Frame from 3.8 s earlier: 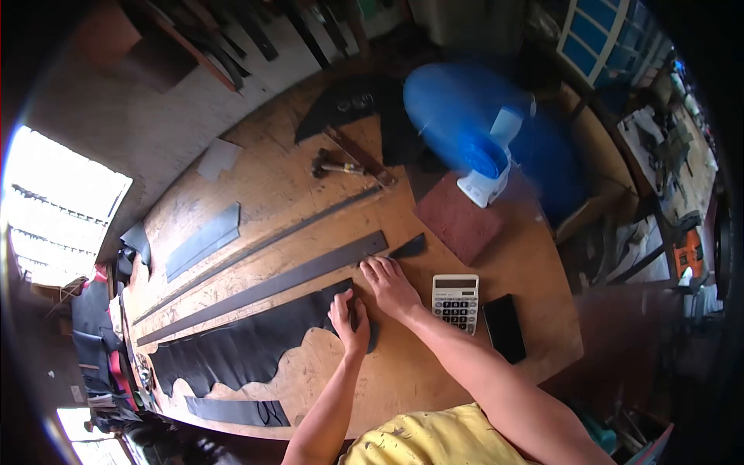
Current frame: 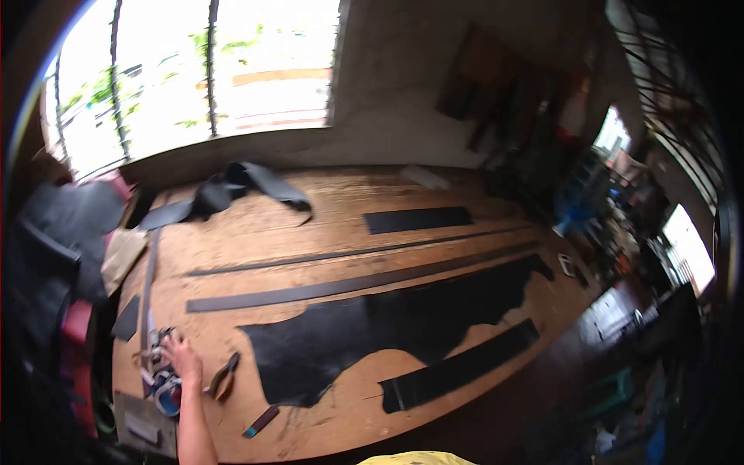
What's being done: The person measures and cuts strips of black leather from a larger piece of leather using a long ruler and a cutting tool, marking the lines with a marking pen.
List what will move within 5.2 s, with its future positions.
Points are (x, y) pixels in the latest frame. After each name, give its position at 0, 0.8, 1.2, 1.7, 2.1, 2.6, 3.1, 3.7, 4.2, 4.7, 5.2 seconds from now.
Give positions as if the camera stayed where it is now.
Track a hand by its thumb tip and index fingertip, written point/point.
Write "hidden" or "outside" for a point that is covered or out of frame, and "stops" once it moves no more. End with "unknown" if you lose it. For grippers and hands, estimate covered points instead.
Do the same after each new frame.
large black leather piece: (389, 323) (403, 333) (412, 336) (407, 337) (388, 322) (435, 280) (441, 282) (461, 278) (467, 269) stops
long wide brown ruler strip: (378, 279) (378, 279) (378, 279) (378, 279) (378, 279) (378, 279) (378, 279) (378, 279) (378, 279) (300, 267) (413, 191)

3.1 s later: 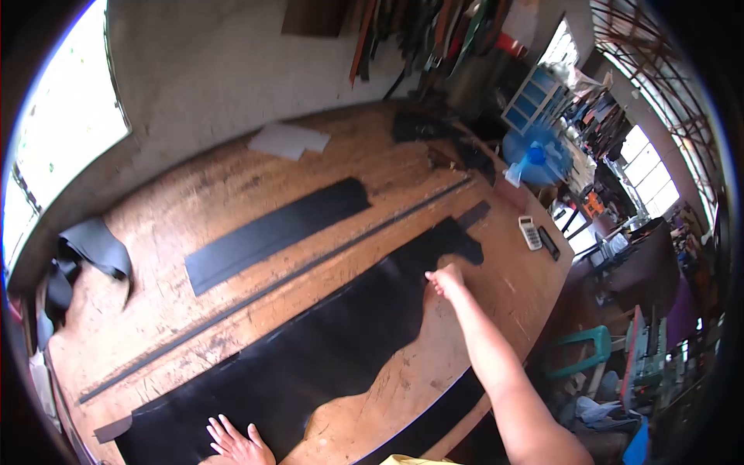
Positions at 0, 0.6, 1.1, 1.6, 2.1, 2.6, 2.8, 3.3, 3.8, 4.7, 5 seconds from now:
large black leather piece: (320, 355) (360, 345) (355, 342) (355, 342) (355, 342) (355, 342) (355, 342) (355, 342) (355, 342) (253, 397) (264, 378)
long wide brown ruler strip: (473, 214) (473, 214) (473, 214) (121, 422) (220, 215) (307, 291) (321, 310) (329, 321) (254, 265) (211, 273) (238, 273)
left hand: (252, 426)/(221, 416) (248, 422)/(222, 415) (301, 366)/(268, 379) stops
right hand: (426, 273)/(434, 278) (436, 272)/(434, 280) (476, 231)/(473, 213) (471, 228)/(467, 205) (472, 48)/(466, 29) (484, 175)/(481, 147) (473, 212)/(471, 188) (470, 228)/(468, 206) (516, 94)/(513, 69) unknown

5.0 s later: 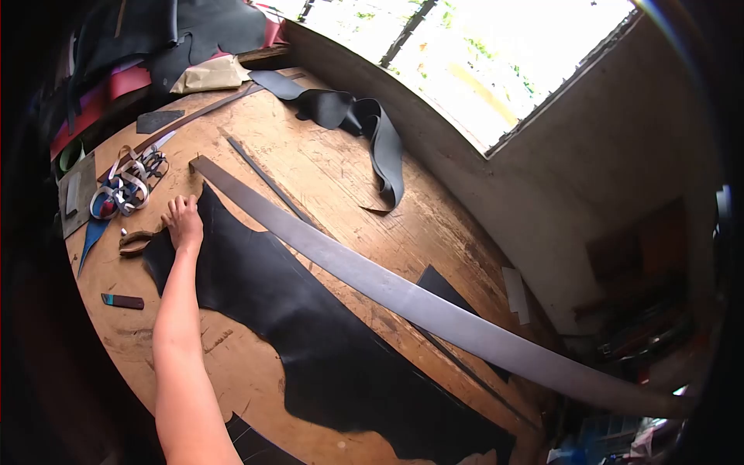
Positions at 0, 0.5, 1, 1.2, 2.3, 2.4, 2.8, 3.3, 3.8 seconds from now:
long wide brown ruler strip: (413, 303) (418, 326) (429, 376) (420, 383) (478, 420) (471, 417) (429, 389) (384, 355) (375, 354)
left hand: (193, 207)/(191, 202) (317, 342)/(295, 309) (405, 412)/(395, 391) (410, 416)/(402, 397) (407, 414)/(403, 395) (402, 414)/(398, 395) (407, 416)/(396, 392) (364, 387)/(358, 350) unknown

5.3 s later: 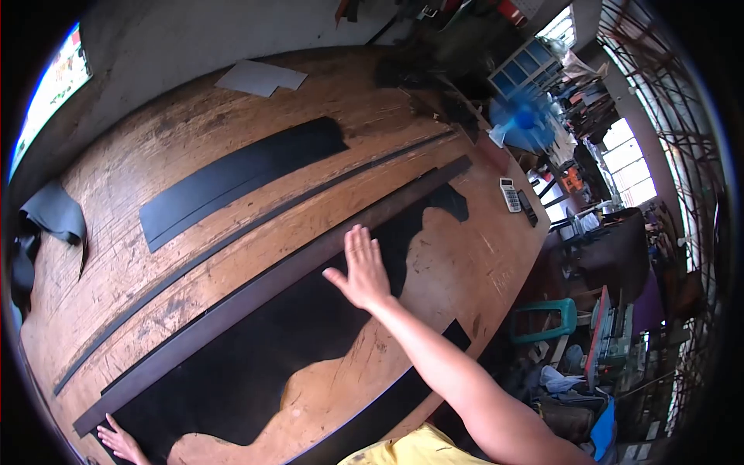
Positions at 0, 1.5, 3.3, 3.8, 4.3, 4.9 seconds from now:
cutting knife with teal band: outside outside hidden hidden hidden (446, 163)
left hand: (110, 423)/(97, 420) (280, 449)/(246, 443) unknown
right hand: (326, 274)/(352, 231) (338, 303)/(358, 265) unknown

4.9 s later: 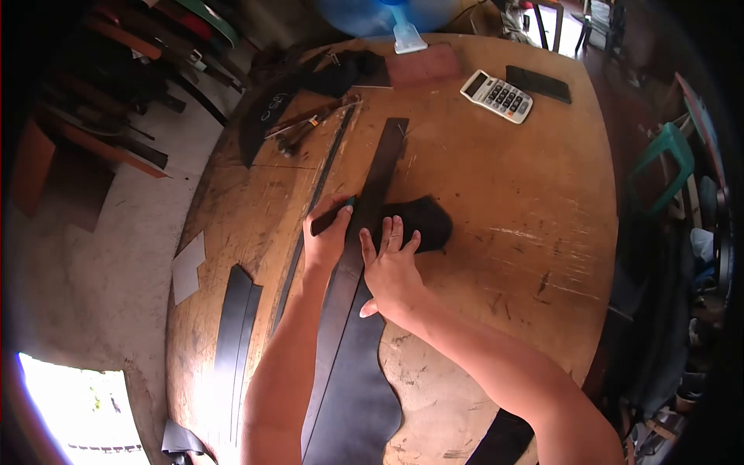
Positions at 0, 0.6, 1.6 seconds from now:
cutting knife with teal band: (331, 216) (353, 205) (282, 408)
left hand: (345, 208)/(345, 198) (356, 201)/(356, 197) (306, 366)/(304, 362)
right hand: (367, 312)/(371, 230) (370, 301)/(372, 232) (325, 407)/(336, 353)

